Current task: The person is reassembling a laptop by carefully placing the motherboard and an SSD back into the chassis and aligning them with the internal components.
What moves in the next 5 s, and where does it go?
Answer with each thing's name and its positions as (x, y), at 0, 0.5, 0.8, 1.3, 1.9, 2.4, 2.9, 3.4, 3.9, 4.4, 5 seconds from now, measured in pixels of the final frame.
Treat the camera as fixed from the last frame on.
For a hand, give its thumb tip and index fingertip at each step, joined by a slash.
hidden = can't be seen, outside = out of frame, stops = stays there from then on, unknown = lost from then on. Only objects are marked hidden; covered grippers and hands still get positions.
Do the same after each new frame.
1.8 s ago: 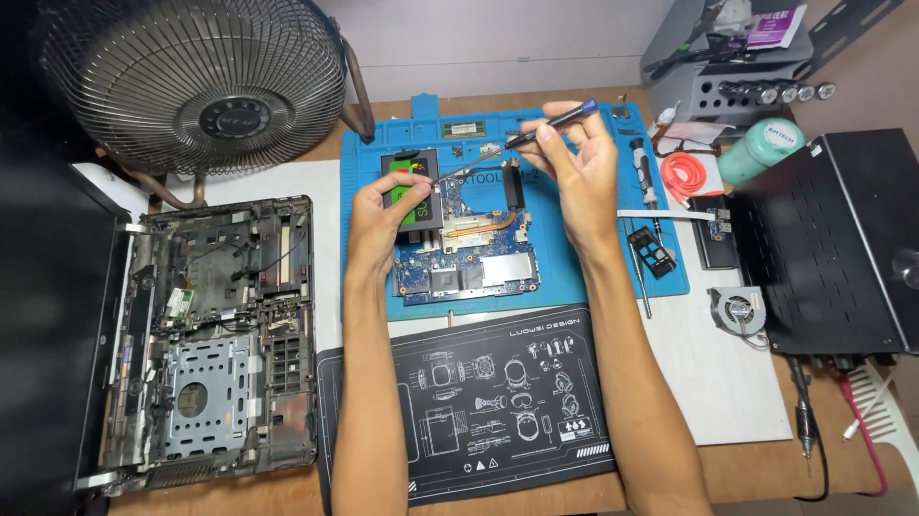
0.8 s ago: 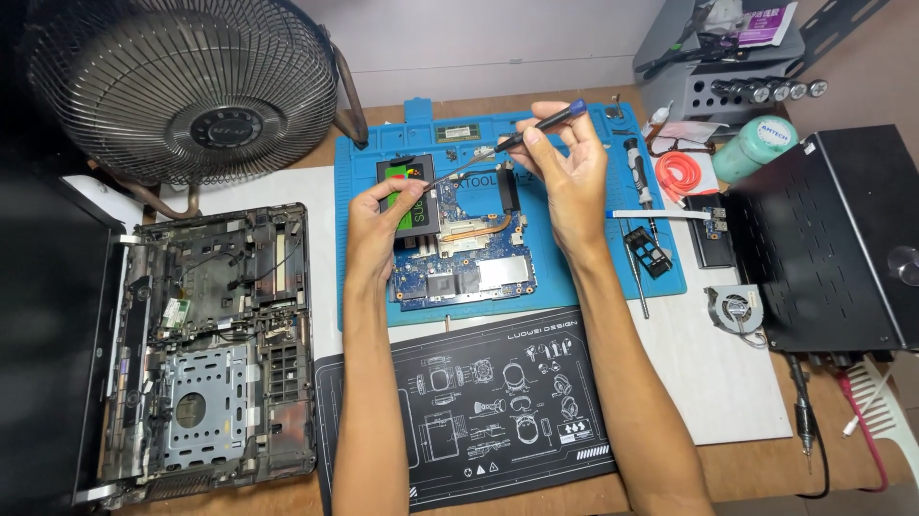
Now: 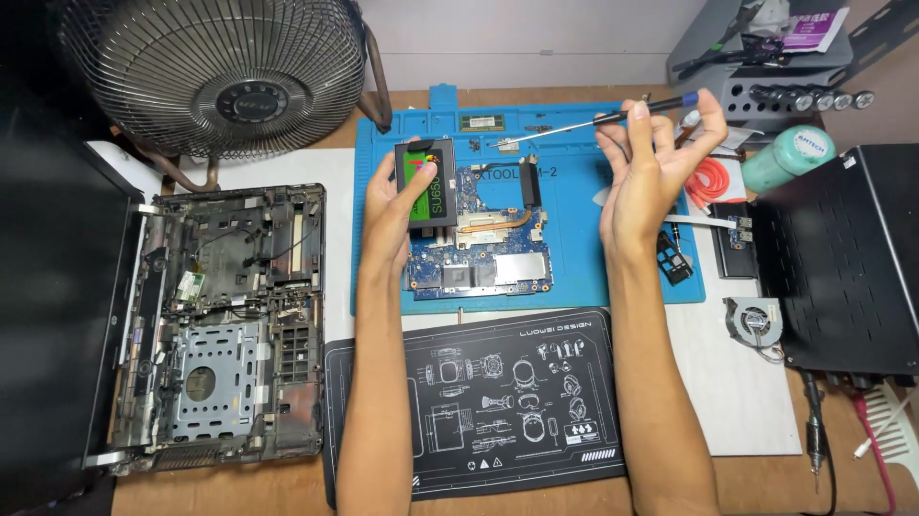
black SSD with green label: (427, 186) (436, 211) (434, 214) (438, 216) (442, 220) (440, 219) (443, 218) (440, 220) (441, 221) (442, 219) (425, 210)
black screwdriver with blue cap: (592, 122) (581, 128) (576, 129) (577, 129) (565, 130) (560, 136) (565, 139) (565, 147) (565, 144) (564, 136) (564, 131)
left hand: (432, 167)/(393, 148) (446, 189)/(438, 177) (441, 176)/(447, 157) (447, 182)/(455, 164) (453, 184)/(462, 167) (452, 184)/(458, 167) (457, 184)/(464, 169) (455, 188)/(463, 171) (456, 187)/(460, 174) (457, 185)/(460, 174) (426, 173)/(440, 159)
right hand: (642, 108)/(697, 92) (631, 111)/(691, 97) (627, 111)/(687, 95) (627, 112)/(691, 95) (608, 113)/(676, 88) (612, 117)/(666, 102) (632, 116)/(668, 105) (627, 118)/(668, 114) (630, 115)/(673, 110) (617, 113)/(669, 96) (606, 108)/(611, 97)

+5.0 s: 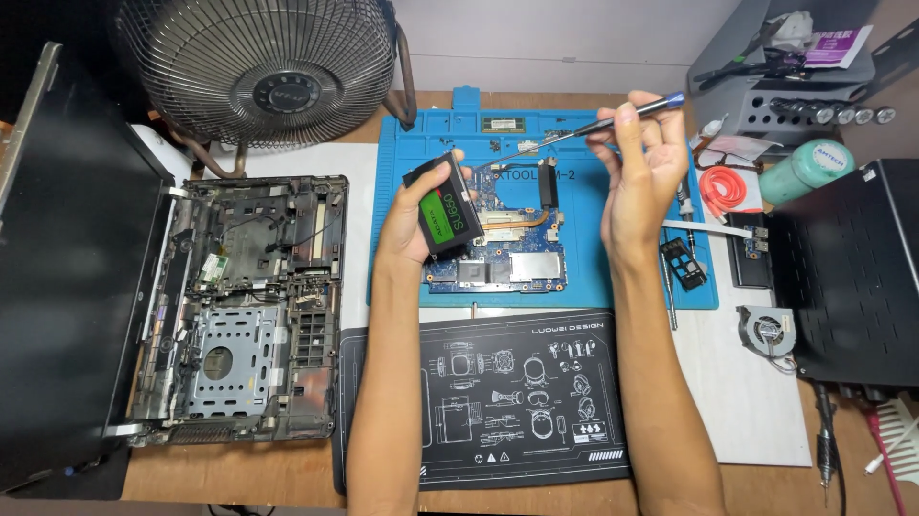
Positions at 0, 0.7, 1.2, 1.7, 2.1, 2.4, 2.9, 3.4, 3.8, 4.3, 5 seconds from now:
black SSD with green label: (444, 205) (423, 194) (405, 165) (480, 188) (485, 192) (486, 171) (492, 167) (623, 156) (617, 160) (632, 168) (632, 168)
black screwdriver with blue cap: (586, 130) (590, 234) (583, 233) (572, 254) stops
blue laptop motherboard: (498, 232) (498, 232) (498, 232) (498, 232) (498, 232) (498, 232) (498, 232) (498, 232) (498, 232) (494, 241) (467, 243)
left hand: (448, 168)/(460, 157) (408, 179)/(414, 168) (407, 162)/(394, 149) (475, 198)/(465, 158) (474, 174)/(467, 170) (474, 174)/(474, 171) (477, 166)/(481, 162) (471, 153)/(494, 148) (430, 147)/(446, 147) (427, 168)/(432, 162) (408, 162)/(429, 164)
right hand: (627, 108)/(633, 99) (573, 203)/(582, 173) (573, 204)/(581, 175) (537, 184)/(538, 150) (478, 237)/(487, 162) (477, 216)/(504, 145) (473, 215)/(509, 147) (611, 177)/(643, 151) (604, 183)/(638, 146) (548, 185)/(550, 174) (547, 184)/(556, 166)

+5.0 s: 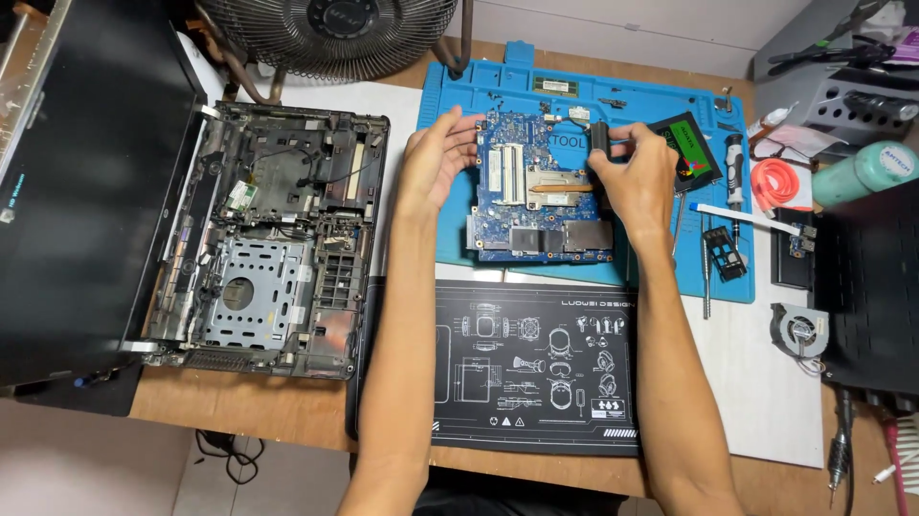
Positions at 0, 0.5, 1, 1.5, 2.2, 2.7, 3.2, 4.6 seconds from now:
blue laptop motherboard: (541, 189) (563, 170) (580, 174) (567, 151) (474, 235) (333, 274) (240, 276) (496, 223)
left hand: (460, 109)/(478, 117) (510, 122)/(504, 76) (515, 124)/(512, 77) (491, 108)/(476, 63) (417, 213)/(407, 205) (328, 267)/(330, 262) (260, 312)/(251, 288) (481, 138)/(476, 144)
right hand: (600, 154)/(612, 136) (624, 116)/(644, 111) (634, 124)/(639, 111) (608, 131)/(620, 104) (546, 166)/(540, 139) (432, 202)/(434, 166) (333, 185)/(328, 147) (547, 80)/(568, 75)

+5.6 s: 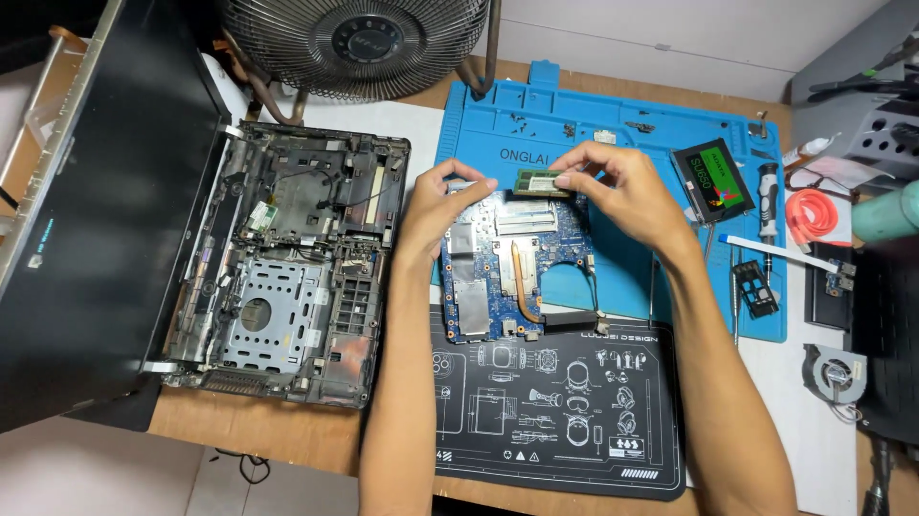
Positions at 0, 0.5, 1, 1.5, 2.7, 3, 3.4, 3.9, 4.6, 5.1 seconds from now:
blue laptop motherboard: (517, 265) (518, 268) (514, 265) (513, 260) (513, 263) (513, 263) (513, 256) (528, 196) (535, 190) (538, 194)
green RAM stick: (543, 183) (528, 214) (524, 214) (522, 211) (521, 215) (523, 214) (526, 207) (510, 153) (521, 149) (519, 151)
left hand: (491, 183)/(480, 177) (496, 180)/(484, 177) (491, 178)/(480, 175) (488, 172)/(477, 168) (484, 173)/(476, 168) (485, 173)/(477, 169) (488, 167)/(477, 163) (448, 140)/(437, 141) (454, 143)/(447, 149) (458, 147)/(452, 151)
right hand: (558, 176)/(552, 166) (536, 209)/(527, 203) (537, 218)/(532, 206) (544, 230)/(530, 199) (550, 238)/(516, 205) (547, 238)/(520, 207) (541, 218)/(526, 192) (618, 159)/(586, 171) (652, 161)/(664, 195) (627, 163)/(606, 104)

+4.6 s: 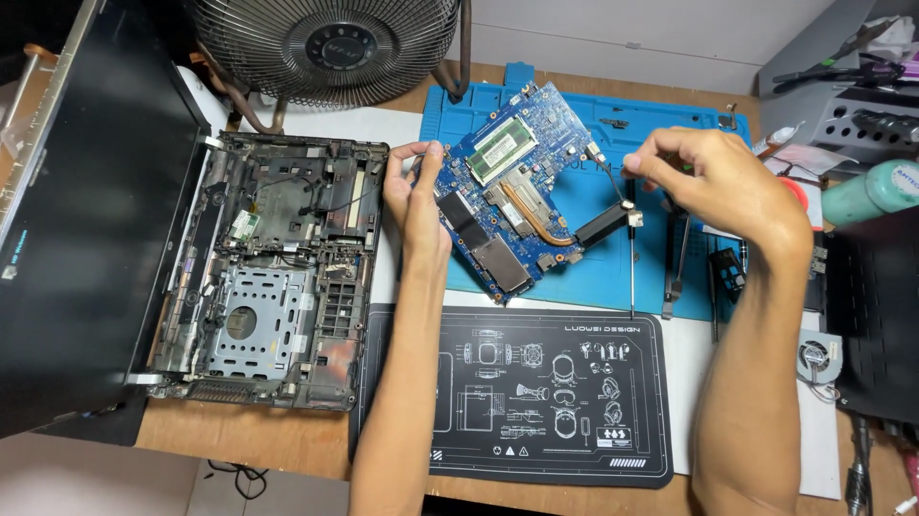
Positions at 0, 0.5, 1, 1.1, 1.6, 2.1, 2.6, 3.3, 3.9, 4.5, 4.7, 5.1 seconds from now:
black SSD with green label: (688, 173) (688, 173) (688, 173) (688, 173) (688, 173) (688, 173) (688, 173) (688, 173) (688, 173) (688, 173) (688, 173) (669, 157)
blue laptop motherboard: (517, 191) (518, 193) (528, 229) (526, 225) (509, 224) (533, 209) (426, 276) (272, 255) (272, 253) (283, 242) stops
green RAM stick: (501, 151) (498, 152) (521, 174) hidden hidden hidden hidden hidden hidden hidden hidden hidden
left hand: (435, 147)/(429, 153) (440, 150)/(434, 155) (497, 169)/(494, 167) (505, 169)/(509, 161) (508, 173)/(522, 179) (475, 262)/(509, 242) (412, 389)/(405, 351) (292, 355)/(283, 324) (273, 361)/(268, 321) (327, 355)/(274, 314) (398, 312)/(335, 266) (567, 201)/(585, 188)
right hand: (627, 158)/(641, 191) (602, 161)/(579, 104) (536, 226)/(515, 127) (539, 212)/(516, 125) (507, 234)/(512, 104) (525, 171)/(552, 106) (410, 235)/(414, 175) (207, 218)/(227, 179) (219, 211)/(241, 178) (297, 227)/(291, 197) (412, 228)/(405, 202) (643, 165)/(663, 134)

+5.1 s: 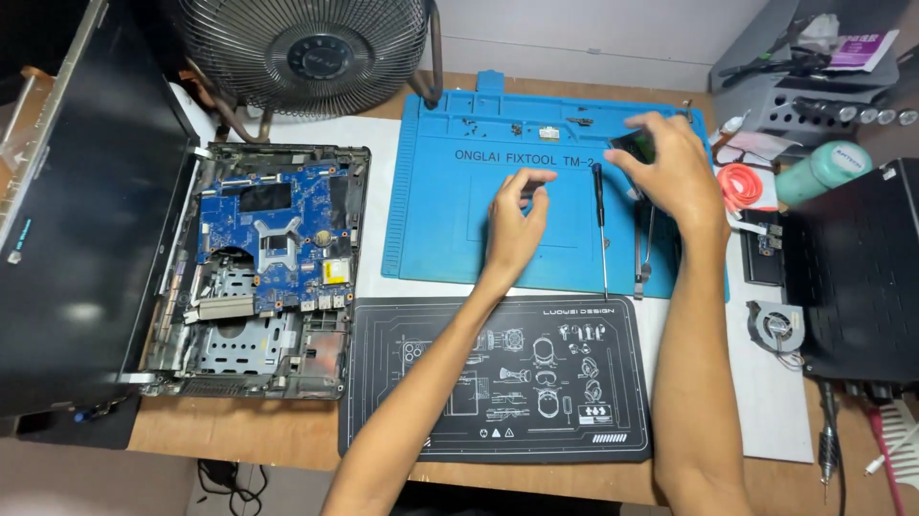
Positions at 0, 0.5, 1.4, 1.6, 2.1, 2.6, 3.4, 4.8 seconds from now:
black SSD with green label: (633, 149) (641, 145) (690, 168) (751, 203) hidden hidden (711, 269) hidden
blue laptop motherboard: (276, 239) (276, 239) (276, 239) (276, 239) (276, 239) (280, 250) (290, 238) (709, 253)
left hand: (541, 192)/(556, 178) (518, 188)/(533, 184) (512, 192)/(525, 188) (526, 193)/(539, 191) (519, 199)/(532, 194) (260, 335)/(242, 315) (264, 345)/(232, 313) (683, 256)/(690, 241)
right hand: (608, 156)/(625, 127) (627, 167)/(654, 132) (681, 182)/(704, 163) (730, 217)/(769, 198) (692, 218)/(744, 199) (282, 193)/(290, 180) (262, 182)/(266, 172) (732, 247)/(781, 235)

